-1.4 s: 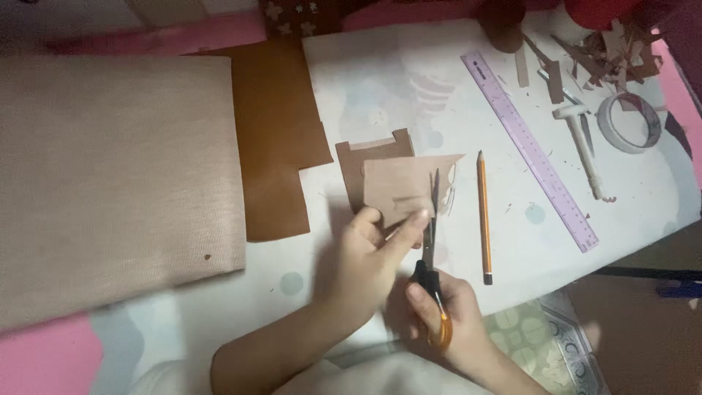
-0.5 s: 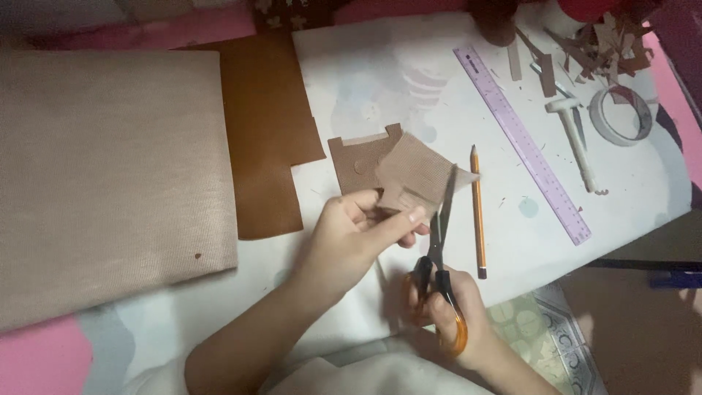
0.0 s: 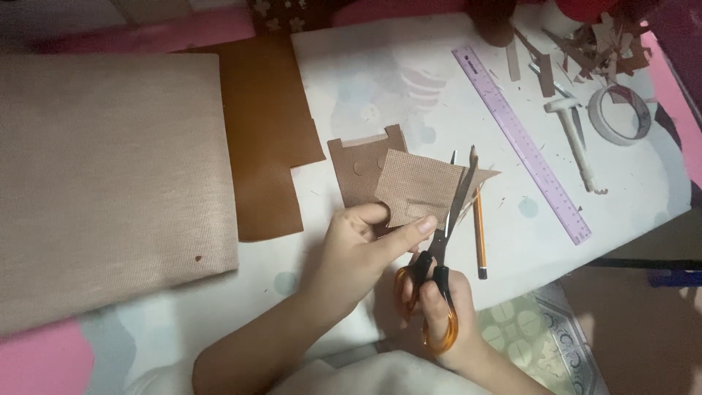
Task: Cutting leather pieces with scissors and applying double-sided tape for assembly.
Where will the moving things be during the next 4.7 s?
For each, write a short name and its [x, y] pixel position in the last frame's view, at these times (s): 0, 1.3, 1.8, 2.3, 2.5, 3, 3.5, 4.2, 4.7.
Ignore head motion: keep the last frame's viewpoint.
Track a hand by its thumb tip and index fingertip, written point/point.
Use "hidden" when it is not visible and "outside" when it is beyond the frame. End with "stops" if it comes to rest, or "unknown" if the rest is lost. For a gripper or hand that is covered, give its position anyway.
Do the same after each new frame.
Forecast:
orange-handled scissors: [438, 248] [434, 267] [434, 266] [432, 265] [433, 261] [432, 262] [431, 261] [435, 273] [435, 271]
beige-backed leather piece: [422, 189] [424, 192] [420, 188] [423, 187] [427, 191] [423, 189] [423, 187] [395, 239] [395, 239]
left hand: [422, 231]/[406, 243] [409, 237]/[400, 229] [408, 235]/[404, 226] [402, 220]/[395, 222] [406, 225]/[401, 223] [405, 224]/[402, 222] [406, 221]/[406, 205] [403, 225]/[407, 219] [406, 229]/[408, 224]
right hand: [429, 281]/[405, 301] [417, 302]/[428, 320] [419, 298]/[434, 323] [419, 300]/[432, 321] [419, 299]/[428, 319] [419, 294]/[430, 319] [416, 292]/[433, 317] [427, 310]/[439, 328] [424, 309]/[434, 325]

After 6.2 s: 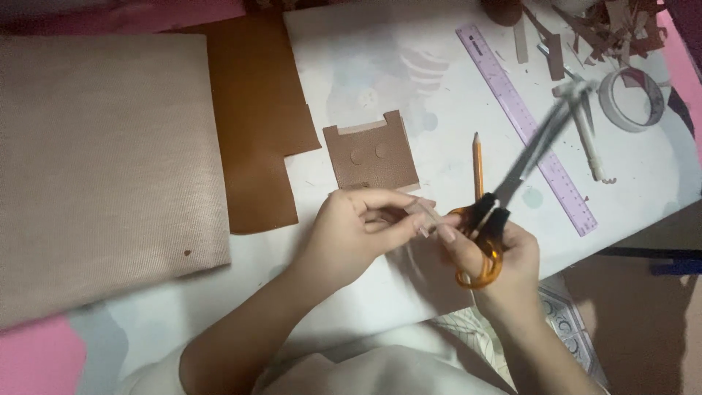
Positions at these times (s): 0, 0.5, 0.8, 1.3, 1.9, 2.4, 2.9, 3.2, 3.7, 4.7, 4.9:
orange-handled scissors: [499, 200] [505, 197] [463, 235] [433, 256] [433, 251] [432, 252] [429, 251] [436, 247] [503, 202] [488, 203] [447, 248]
small rectangular leather strip: [426, 215] [433, 200] [417, 191] [417, 195] [418, 197] [416, 197] [417, 199] [426, 208] [431, 211] [434, 223] [434, 217]
left hand: [418, 227]/[427, 213] [422, 227]/[426, 214] [407, 212]/[409, 202] [408, 214]/[410, 212] [411, 216]/[412, 210] [409, 212]/[410, 209] [409, 216]/[409, 211] [415, 224]/[418, 218] [426, 232]/[429, 222] [423, 228]/[426, 216] [422, 221]/[426, 211]
right hand: [445, 235]/[449, 227] [446, 221]/[440, 220] [443, 277]/[431, 281] [424, 305]/[424, 316] [429, 293]/[426, 312] [425, 290]/[420, 313] [424, 298]/[426, 316] [427, 289]/[426, 309] [445, 239]/[449, 228] [457, 244]/[452, 242] [428, 291]/[407, 291]

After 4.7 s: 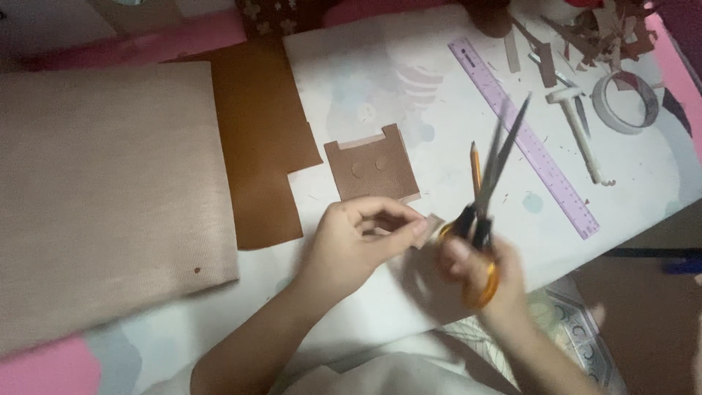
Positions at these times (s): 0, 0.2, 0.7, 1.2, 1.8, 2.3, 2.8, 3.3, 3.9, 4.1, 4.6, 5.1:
orange-handled scissors: [480, 208] [443, 253] [433, 252] [431, 251] [432, 250] [430, 248] [434, 248] [512, 208] [473, 219] [428, 252] stops
small rectangular leather strip: [428, 229] [427, 223] [430, 224] [424, 222] [426, 219] [423, 218] [426, 219] [428, 221] [427, 221] [422, 218] stops
right hand: [452, 249]/[449, 248] [426, 296]/[406, 297] [417, 294]/[405, 303] [415, 297]/[405, 301] [418, 293]/[405, 303] [416, 289]/[410, 301] [421, 281]/[408, 295] [448, 243]/[442, 226] [448, 264]/[436, 266] [414, 298]/[407, 310] [421, 296]/[417, 313] [421, 294]/[412, 310]

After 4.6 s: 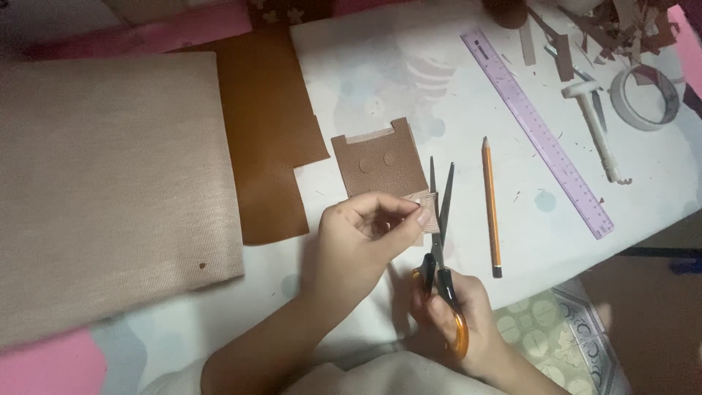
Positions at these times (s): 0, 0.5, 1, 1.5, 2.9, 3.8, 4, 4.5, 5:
orange-handled scissors: [438, 251] [436, 249] [435, 248] [459, 227] [543, 193] [477, 229] [453, 258] [449, 257] [446, 257]
small rectangular leather strip: [429, 214] [429, 214] [428, 213] [429, 214] [452, 233] [448, 242] [443, 228] [438, 229] [436, 228]
left hand: [419, 222]/[421, 218] [418, 225]/[421, 217] [417, 224]/[418, 216] [421, 224]/[422, 214] [442, 241]/[439, 229] [437, 253]/[436, 241] [431, 232]/[433, 228] [427, 231]/[429, 231] [427, 232]/[425, 231]
right hand: [429, 296]/[424, 312] [428, 293]/[419, 309] [428, 289]/[415, 305] [460, 259]/[425, 276] [474, 232]/[475, 232] [459, 278]/[448, 273] [439, 303]/[437, 315] [440, 301]/[440, 315] [437, 297]/[431, 310]

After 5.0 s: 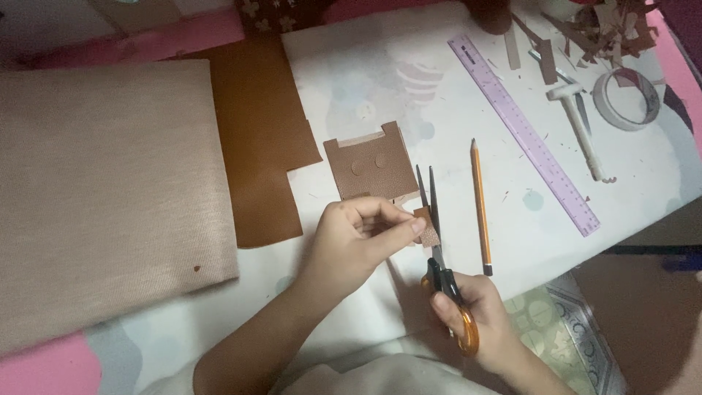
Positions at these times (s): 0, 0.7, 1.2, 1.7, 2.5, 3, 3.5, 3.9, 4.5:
orange-handled scissors: [438, 256] [437, 258] [438, 257] [438, 253] [531, 177] [524, 176] stops
beige-backed leather piece: [398, 244] [398, 244] [398, 244] [398, 244] [398, 244] [398, 244] [390, 279] [378, 276] [378, 276]
small rectangular leather strip: [427, 227] [425, 227] [424, 226] [427, 225] [404, 208] [440, 183] [477, 191] [457, 204] [424, 238]
brown leather scrap with flower cutouts: [354, 204] [354, 204] [354, 204] [354, 204] [354, 204] [354, 204] [354, 204] [367, 215] [349, 236]
left hand: [418, 231]/[416, 230] [415, 228]/[418, 227] [414, 228]/[414, 227] [416, 228]/[418, 226] [392, 203]/[394, 198] [394, 212]/[393, 190] [392, 282]/[381, 273] [378, 228]/[375, 218] [333, 235]/[332, 234]
right hand: [430, 296]/[425, 308] [432, 302]/[425, 313] [432, 298]/[429, 311] [431, 295]/[423, 306] [537, 224]/[567, 202] [438, 201]/[433, 203] [484, 203]/[492, 195] [470, 216]/[475, 213] [438, 250]/[446, 243]

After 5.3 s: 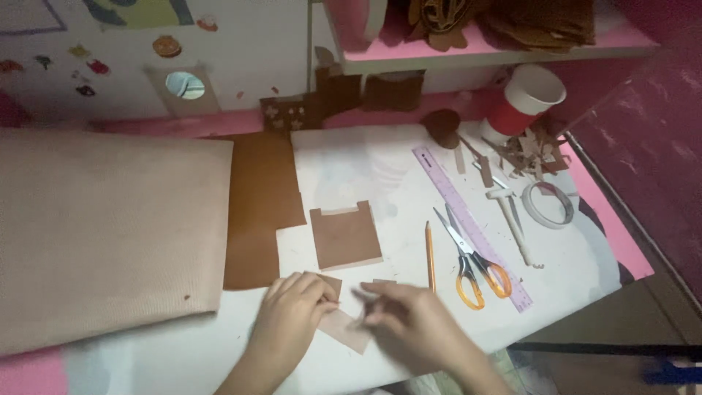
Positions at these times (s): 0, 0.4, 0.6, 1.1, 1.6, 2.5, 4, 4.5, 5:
beige-backed leather piece: [346, 329] [453, 184] [465, 177] [446, 167] stops
small rectangular leather strip: [384, 282] [384, 282] [384, 282] [384, 282] [379, 291] [346, 249] [358, 251] stops
brown leather scrap with flower cutouts: [329, 287] [331, 215] hidden hidden hidden hidden hidden hidden hidden
left hand: [334, 305]/[334, 302] [347, 219]/[353, 208] [332, 224]/[342, 214] [325, 240]/[328, 234] [344, 273]/[340, 226] [332, 274]/[337, 228] [322, 231]/[307, 239] [330, 243]/[318, 238] [330, 238]/[324, 236]
right hand: [373, 325]/[364, 290] [445, 195]/[449, 193] [471, 192]/[487, 177] [407, 277]/[406, 272] [385, 304]/[394, 284] [351, 254]/[353, 248] [391, 234]/[392, 224] [391, 244]/[390, 232] [389, 240]/[391, 227]

